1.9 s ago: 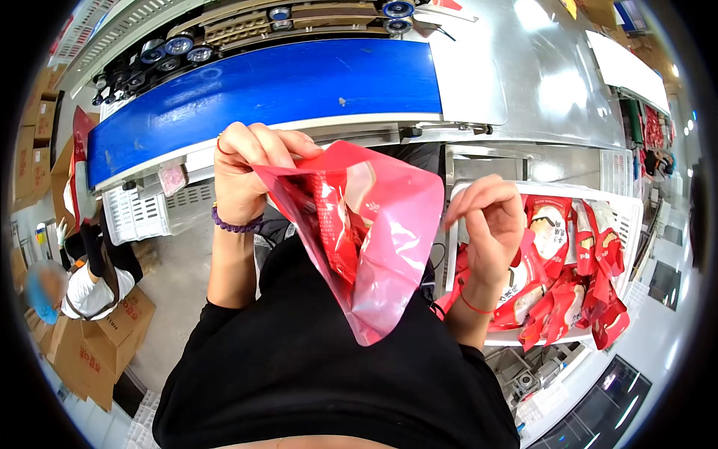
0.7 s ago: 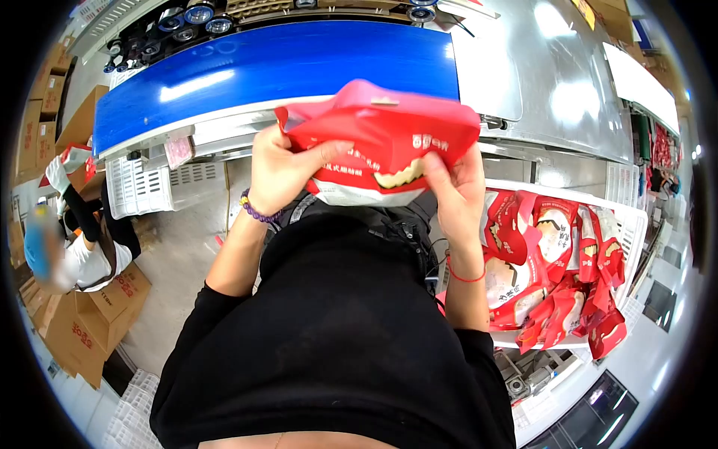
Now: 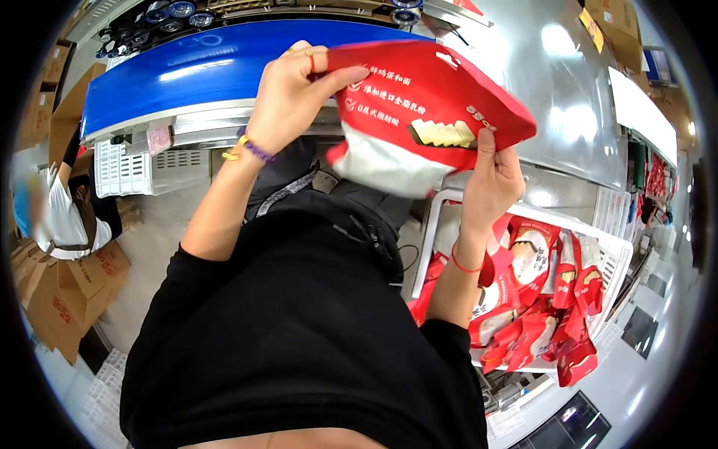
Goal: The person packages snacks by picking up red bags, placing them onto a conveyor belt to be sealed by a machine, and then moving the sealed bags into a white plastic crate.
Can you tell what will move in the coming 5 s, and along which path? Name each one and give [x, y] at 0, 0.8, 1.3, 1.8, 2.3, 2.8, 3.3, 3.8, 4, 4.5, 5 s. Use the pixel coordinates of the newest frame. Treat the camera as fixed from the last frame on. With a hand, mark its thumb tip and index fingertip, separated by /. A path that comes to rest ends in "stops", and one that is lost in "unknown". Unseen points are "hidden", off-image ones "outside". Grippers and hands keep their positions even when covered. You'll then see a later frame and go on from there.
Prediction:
red snack bag: [417, 118] [414, 62] [105, 61] [105, 61] [105, 61] [105, 61] [105, 61] hidden hidden hidden hidden
red snack bag: hidden [451, 232] [451, 232] [496, 254] [444, 173] [488, 99] [472, 85] [372, 66] [349, 72] [261, 46] [261, 46]
red snack bag: [577, 359] [577, 359] [577, 359] [577, 359] [577, 359] [577, 359] [577, 359] [577, 359] [577, 359] [585, 362] [613, 357]
left hand: [360, 73]/[350, 74] [366, 3]/[363, 14] [249, 47]/[267, 61] [424, 187]/[443, 157] [425, 146]/[426, 129] [407, 22]/[409, 37] [426, 24]/[427, 36] [305, 12]/[306, 33] [248, 29]/[258, 44] [413, 136]/[406, 150] [426, 166]/[427, 162]
right hand: [485, 126]/[480, 124] [482, 39]/[498, 56] [455, 146]/[490, 127] [521, 282]/[523, 276] [466, 184]/[484, 170] [543, 102]/[531, 97] [529, 77]/[527, 76] [450, 32]/[463, 44] [418, 31]/[428, 33] [579, 351]/[592, 366] [621, 380]/[617, 384]

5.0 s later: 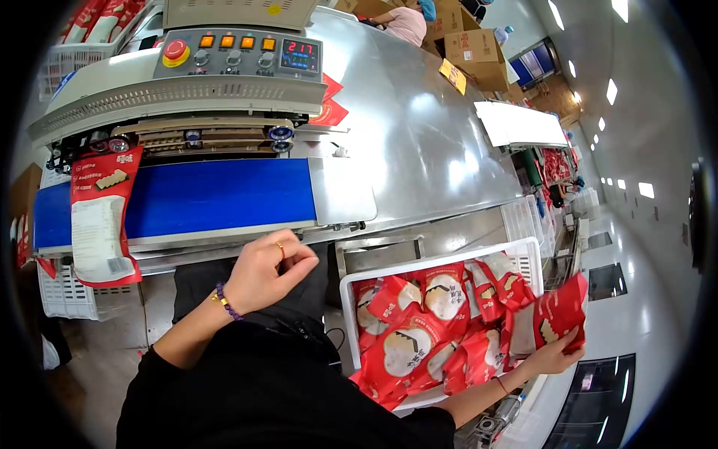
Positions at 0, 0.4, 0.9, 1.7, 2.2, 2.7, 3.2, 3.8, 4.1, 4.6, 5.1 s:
red snack bag: [552, 320] [346, 265] [316, 249] [357, 193] [332, 195] [315, 195] [253, 208] stops
red snack bag: [404, 352] [404, 352] [404, 352] [404, 352] [404, 352] [404, 352] [404, 352] [405, 349] [404, 328] [311, 274] [322, 255]
left hand: [311, 262]/[312, 259] [318, 268]/[319, 231] [290, 229]/[291, 229] [296, 149]/[301, 169] [297, 156]/[300, 166] [272, 144]/[274, 153] [181, 174]/[190, 175] [331, 277]/[332, 286] [320, 312]/[346, 269] [293, 280]/[289, 259] [288, 247]/[285, 236]
right hand: [575, 327]/[576, 332] [391, 263]/[408, 258] [373, 213]/[363, 214] [397, 160]/[395, 162] [379, 169]/[377, 166] [358, 155]/[369, 157] [309, 170]/[316, 163] [387, 381]/[389, 393] [415, 343]/[405, 346] [317, 308]/[340, 279] [344, 254]/[345, 248]

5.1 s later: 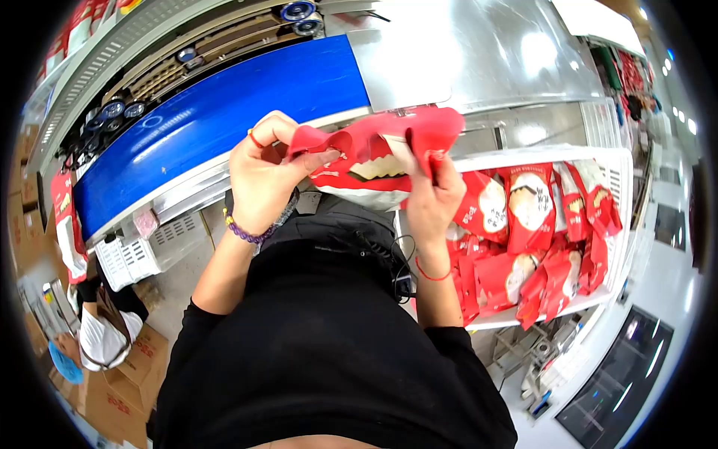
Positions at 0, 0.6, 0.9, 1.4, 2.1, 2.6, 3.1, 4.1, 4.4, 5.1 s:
red snack bag: [376, 157] [374, 92] [393, 83] [354, 80] [118, 199] [118, 199] [118, 199] hidden hidden hidden
red snack bag: hidden [593, 242] [593, 242] [593, 242] [593, 242] [596, 213] [572, 195] [352, 96] [351, 76] [177, 183]
left hand: [325, 153]/[317, 138] [334, 69]/[326, 62] [329, 51]/[332, 54] [277, 31]/[278, 38] [167, 253]/[177, 256] [250, 188]/[253, 197] [337, 245]/[334, 225] [333, 43]/[328, 68] [324, 24]/[328, 35] [187, 122]/[206, 126]
right hand: [409, 152]/[411, 143] [429, 98]/[419, 94] [455, 68]/[449, 74] [398, 23]/[419, 29] [410, 71]/[425, 87] [577, 261]/[597, 262] [557, 213]/[595, 194] [443, 49]/[440, 50] [433, 23]/[444, 24] [381, 34]/[391, 33]

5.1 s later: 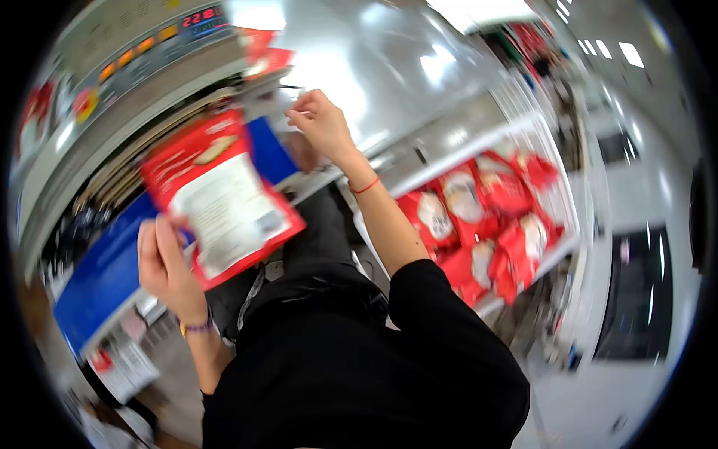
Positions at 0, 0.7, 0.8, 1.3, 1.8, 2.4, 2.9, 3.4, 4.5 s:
red snack bag: [536, 171] [544, 153] [572, 162] [292, 218] [316, 190] [318, 142] [248, 167] [217, 194] [217, 194]
red snack bag: [503, 185] [503, 185] [503, 185] [503, 185] [503, 185] [503, 185] [503, 185] [503, 185] [292, 208]
left hand: [167, 219]/[182, 220] [338, 209]/[345, 211] [349, 204]/[354, 189] [267, 205]/[262, 193] [224, 209]/[230, 194] [265, 120]/[274, 129] [186, 142]/[196, 157] [292, 208]/[299, 215] [267, 219]/[261, 207]
right hand: [293, 109]/[300, 105] [530, 154]/[534, 149] [532, 148]/[533, 140] [406, 188]/[455, 136] [359, 178]/[350, 166] [368, 98]/[381, 98] [287, 97]/[303, 95] [433, 157]/[428, 145] [346, 172]/[385, 110]

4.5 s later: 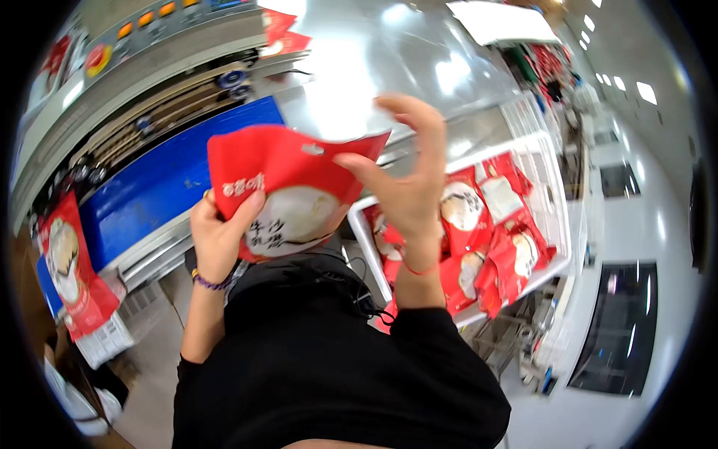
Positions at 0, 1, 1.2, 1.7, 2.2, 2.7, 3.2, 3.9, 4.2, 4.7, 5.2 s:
red snack bag: [286, 191] [309, 128] [276, 134] [225, 170] [225, 170] [225, 170] [225, 170] hidden hidden hidden hidden
red snack bag: [462, 209] [462, 209] [462, 209] [462, 209] [458, 199] [303, 208] [261, 159] [262, 134] [222, 155] [46, 277] [46, 277]
red snack bag: [516, 258] [516, 258] [516, 258] [516, 258] [516, 258] [516, 258] [516, 258] [516, 258] [516, 258] [516, 258] [489, 256]
left hand: [258, 194]/[254, 182] [245, 91]/[250, 101] [211, 98]/[214, 112] [203, 159]/[218, 167] [305, 182]/[313, 189] [292, 217]/[288, 183] [231, 153]/[248, 150] [214, 97]/[217, 105] [150, 145]/[160, 146] [316, 182]/[320, 191] [322, 217]/[324, 194]
right hand: [343, 155]/[391, 98] [339, 76]/[354, 77] [305, 71]/[323, 71] [395, 144]/[399, 136] [478, 202]/[475, 211] [428, 161]/[416, 195] [351, 138]/[343, 133] [311, 72]/[327, 75] [268, 84]/[281, 82] [485, 231]/[509, 218] [494, 218]/[499, 213]

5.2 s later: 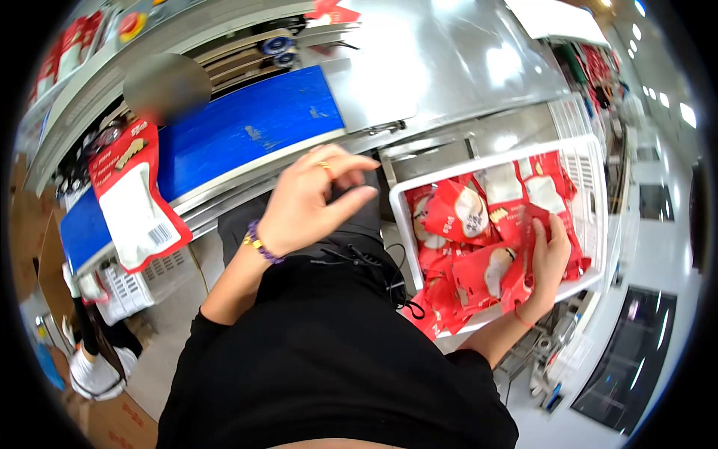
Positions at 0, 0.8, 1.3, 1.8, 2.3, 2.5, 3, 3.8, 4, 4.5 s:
red snack bag: [527, 258] [326, 140] [350, 90] [307, 97] [59, 252] stops
red snack bag: hidden [527, 267] [527, 267] [527, 267] [527, 267] [527, 267] [505, 253] [323, 177] [324, 158] [370, 102]
left hand: [364, 193]/[369, 169] [311, 122]/[308, 121] [308, 72]/[310, 86] [254, 66]/[260, 82] [245, 138]/[257, 150] [314, 154]/[322, 168] [358, 204]/[363, 185] [294, 162]/[296, 152] [282, 122]/[295, 128] [313, 60]/[317, 72]
right hand: [540, 218]/[544, 214] [386, 140]/[388, 125] [406, 68]/[398, 81] [356, 50]/[368, 51] [374, 88]/[381, 82] [475, 186]/[488, 174] [502, 231]/[505, 216] [361, 149]/[361, 144] [388, 120]/[385, 117] [417, 58]/[423, 59]

